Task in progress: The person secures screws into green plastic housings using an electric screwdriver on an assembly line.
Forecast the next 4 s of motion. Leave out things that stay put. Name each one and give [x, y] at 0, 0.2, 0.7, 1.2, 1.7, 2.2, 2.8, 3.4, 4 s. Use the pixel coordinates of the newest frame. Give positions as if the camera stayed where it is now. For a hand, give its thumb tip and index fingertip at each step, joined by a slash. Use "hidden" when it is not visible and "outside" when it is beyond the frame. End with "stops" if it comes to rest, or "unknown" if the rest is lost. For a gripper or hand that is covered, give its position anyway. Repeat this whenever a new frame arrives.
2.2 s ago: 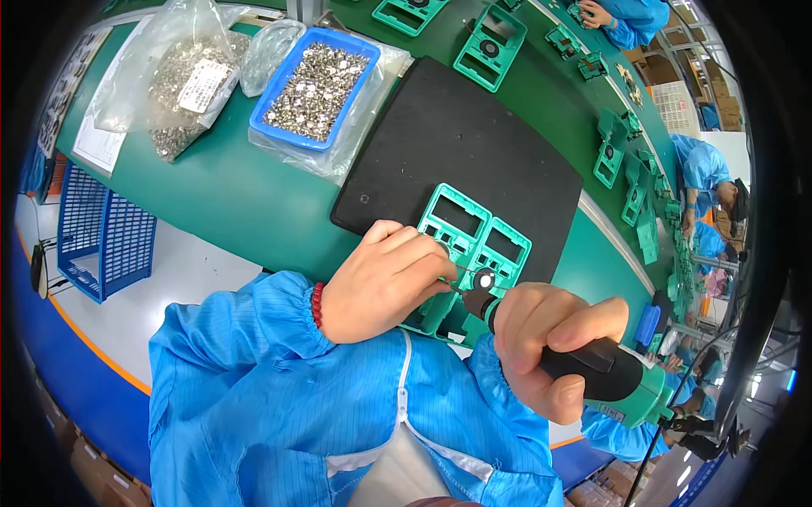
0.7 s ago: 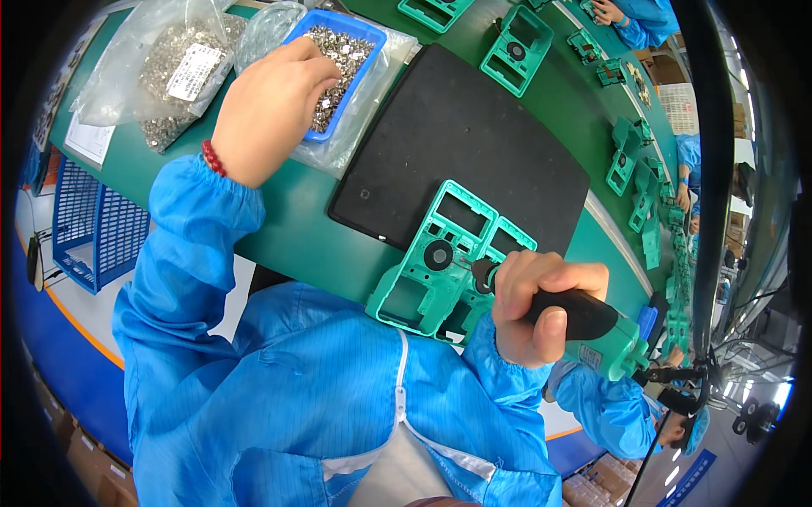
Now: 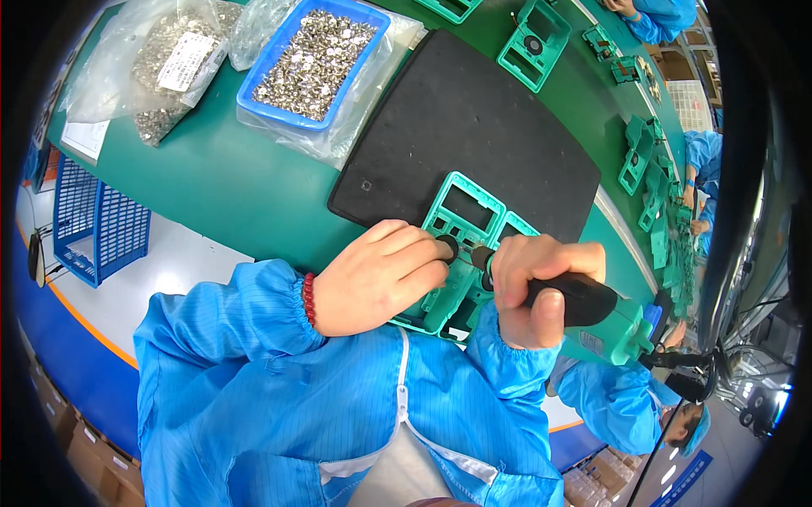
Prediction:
green and black electric screwdriver: [579, 304] [576, 286] [586, 397] [578, 414] [575, 411] [573, 405] [566, 345] [555, 322] [545, 299]
left hand: [423, 287]/[436, 274] [424, 283]/[433, 269] [431, 288]/[448, 272] [446, 299]/[457, 282] [444, 302]/[457, 288] [441, 307]/[465, 282] [324, 71]/[319, 64] [404, 178]/[414, 161] [414, 246]/[423, 231]
right hand: [551, 304]/[546, 263] [551, 284]/[543, 249] [561, 424]/[573, 363] [529, 430]/[562, 381] [527, 431]/[558, 379] [516, 427]/[551, 371] [541, 359]/[547, 306] [526, 351]/[532, 291] [493, 323]/[516, 264]

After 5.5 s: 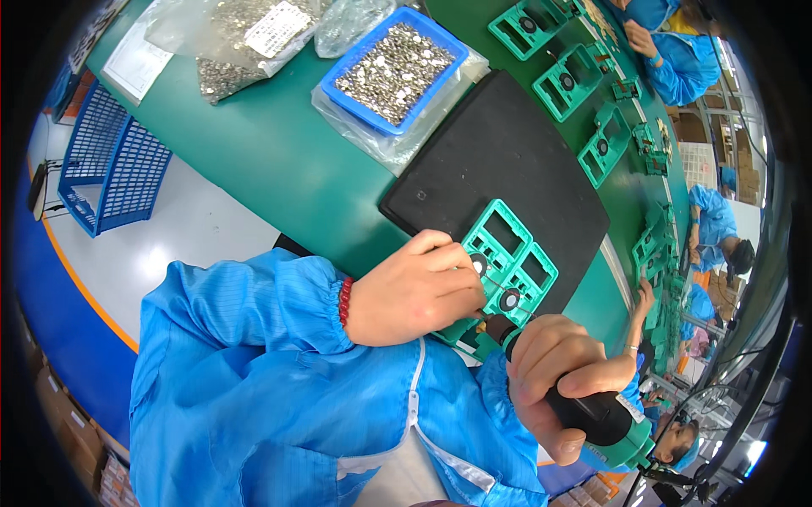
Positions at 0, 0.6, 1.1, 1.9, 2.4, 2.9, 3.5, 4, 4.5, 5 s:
green and black electric screwdriver: [586, 409] [580, 338] [570, 312] [550, 293] [632, 353] [615, 423] [597, 429] [615, 372] [590, 304] [606, 283]
left hand: [459, 322]/[472, 305] [382, 84]/[387, 73] [424, 127]/[419, 115] [411, 303]/[420, 287] [408, 301]/[419, 285] [428, 314]/[438, 297] [421, 312]/[441, 298] [358, 54]/[364, 36] [361, 44]/[358, 39] [457, 321]/[469, 310]
right hand: [556, 460]/[575, 387] [569, 379]/[573, 306] [561, 355]/[556, 281] [524, 337]/[526, 254] [611, 391]/[649, 310] [575, 471]/[587, 398] [519, 466]/[573, 388] [587, 372]/[589, 324] [563, 285]/[564, 260] [573, 256]/[575, 244]

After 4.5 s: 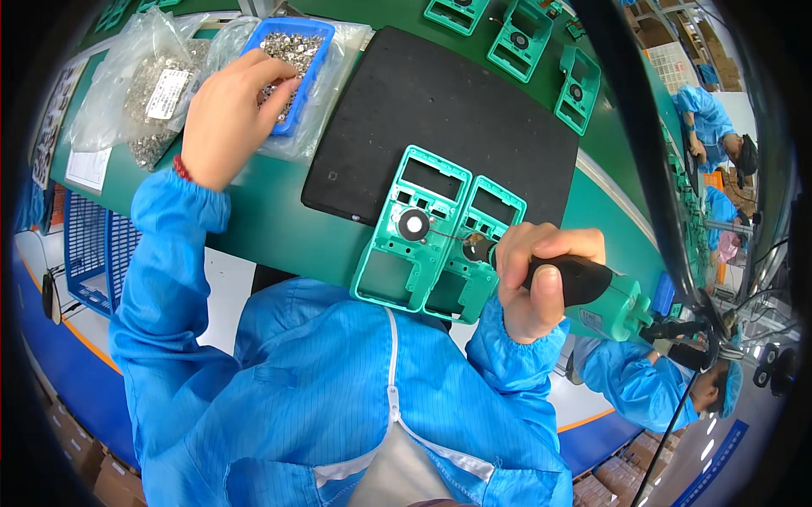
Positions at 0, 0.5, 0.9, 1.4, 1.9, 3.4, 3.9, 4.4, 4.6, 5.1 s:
green and black electric screwdriver: [577, 283] [589, 258] [591, 242] [638, 342] [617, 381] [623, 253] [609, 260] [672, 304] [671, 312] [663, 307]
left hand: [291, 80]/[287, 75] [468, 307]/[476, 293] [483, 294]/[492, 278] [494, 286]/[501, 274] [493, 275]/[503, 270] [487, 279]/[503, 242] [489, 271]/[492, 251] [336, 57]/[344, 43] [317, 59]/[315, 53] [327, 46]/[325, 40]
right hand: [547, 275]/[546, 243] [552, 243]/[555, 223] [549, 227]/[554, 210] [618, 361]/[625, 304] [571, 402]/[604, 354] [613, 244]/[607, 222] [574, 227]/[589, 219] [676, 326]/[680, 254] [676, 328]/[677, 267] [656, 316]/[665, 260]

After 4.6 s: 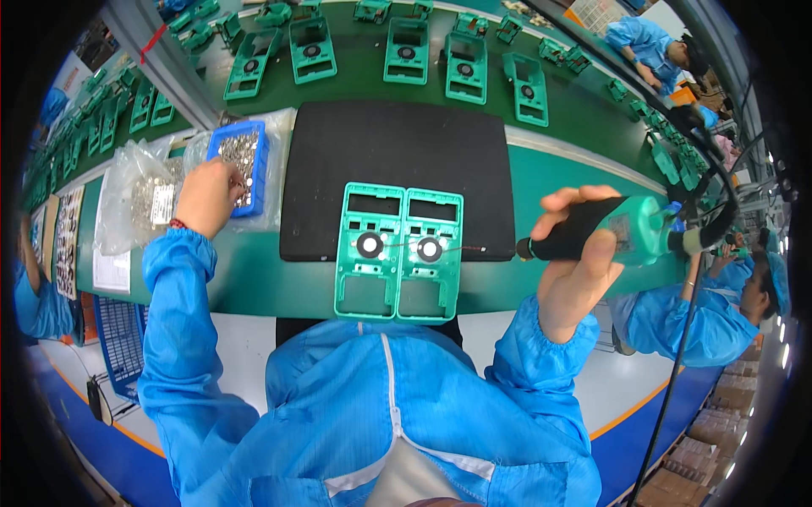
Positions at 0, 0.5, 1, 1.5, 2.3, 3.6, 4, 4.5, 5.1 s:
green and black electric screwdriver: [599, 231] [579, 231] [536, 258] [513, 299] [502, 316] [503, 239] [508, 240] [562, 85] [562, 85]
green plastic housing: [369, 250] [369, 250] [369, 250] [369, 250] [369, 250] [369, 250] [369, 250] [370, 249] [596, 164]
green plastic housing: [429, 255] [429, 255] [429, 255] [429, 255] [429, 255] [429, 255] [429, 255] [432, 256] [627, 180]
left hand: [235, 186]/[233, 181] [232, 173]/[230, 169] [402, 283]/[408, 267] [415, 296]/[408, 286] [426, 308]/[414, 294] [437, 313]/[426, 268] [434, 309]/[429, 267] [306, 244]/[321, 232] [326, 263]/[336, 255]
right hand: [604, 239]/[584, 188] [561, 240]/[559, 190] [500, 273]/[490, 227] [475, 339]/[480, 259] [472, 371]/[477, 289] [464, 244]/[472, 225] [463, 233]/[474, 216] [381, 346]/[379, 310] [585, 203]/[596, 199]

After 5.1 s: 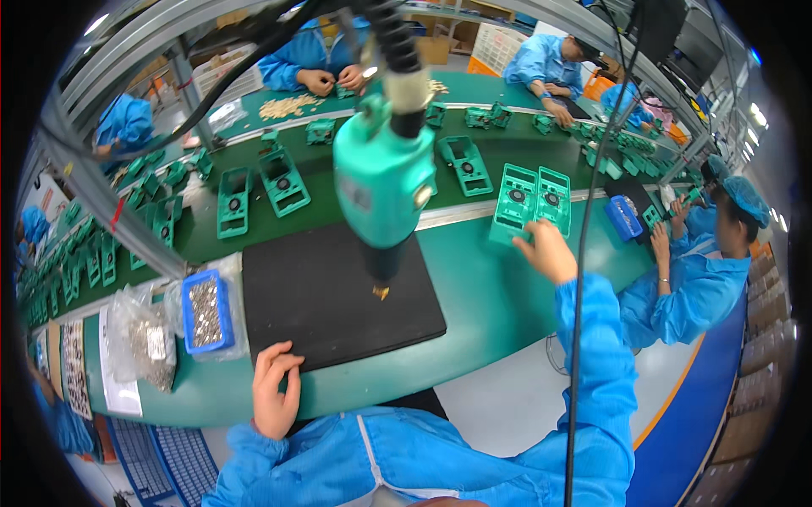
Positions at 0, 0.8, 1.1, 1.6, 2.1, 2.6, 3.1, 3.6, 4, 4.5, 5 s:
green and black electric screwdriver: [384, 184] [384, 184] [384, 184] [384, 184] [384, 184] [384, 184] [384, 184] [394, 214] [287, 306] [228, 349] [212, 386]
green plastic housing: [515, 203] [501, 168] [501, 168] [501, 168] [501, 168] [501, 168] hidden hidden hidden hidden hidden
green plastic housing: [552, 203] [525, 168] [525, 168] [525, 168] [525, 168] hidden hidden hidden hidden hidden hidden
green plastic housing: [284, 183] [284, 183] [285, 195] [296, 168] [230, 343] [277, 362] [293, 365] [277, 370] stops
green plastic housing: [355, 166] [355, 166] [355, 166] [323, 172] [259, 350] [323, 375] [334, 367] [313, 369] stops
left hand: [293, 369]/[298, 362] [281, 174]/[273, 174] [300, 162]/[283, 172] [314, 147]/[303, 144] [234, 322]/[247, 305] [299, 411]/[305, 402] [335, 433]/[329, 419] [211, 337]/[204, 321] [189, 313]/[188, 313] [251, 370]/[241, 361] [281, 396]/[266, 387]
right hand: [517, 244]/[527, 235] [488, 230]/[497, 224] [483, 227]/[492, 227] [478, 230]/[488, 230] [478, 227]/[483, 222] [396, 314]/[404, 288] [391, 325]/[404, 298] [414, 303]/[401, 181] [285, 418]/[266, 164] [201, 369]/[228, 323] [222, 421]/[218, 374]

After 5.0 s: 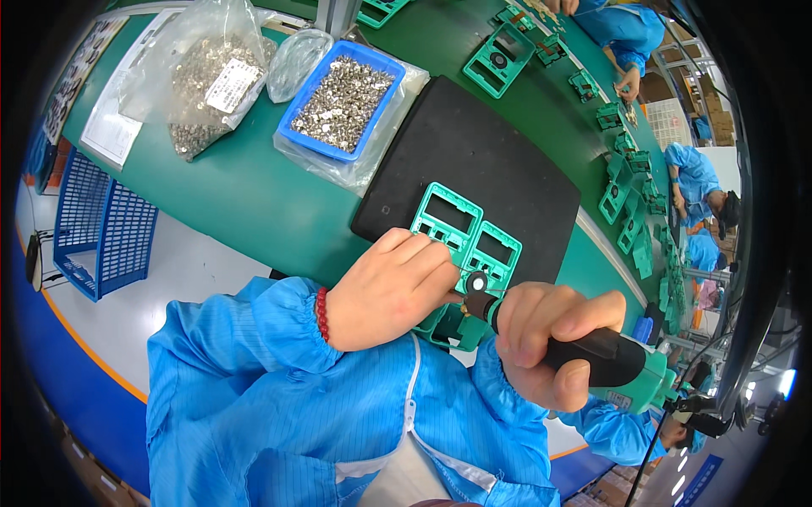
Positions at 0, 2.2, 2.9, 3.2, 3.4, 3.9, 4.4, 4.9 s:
green and black electric screwdriver: [599, 360] [542, 304] [587, 361] [587, 373] [586, 387] [578, 398] [570, 406] [551, 307]
left hand: [449, 301]/[443, 282] [398, 299]/[403, 287] [420, 310]/[439, 278] [418, 321]/[422, 308] [411, 326]/[409, 313] [417, 331]/[423, 311] [414, 337]/[422, 314] [380, 279]/[397, 264]
right hand: [556, 391]/[574, 328] [502, 303]/[498, 271] [574, 398]/[574, 335] [566, 419]/[569, 356] [552, 430]/[564, 363] [526, 443]/[542, 377] [501, 448]/[517, 384] [519, 312]/[519, 265]

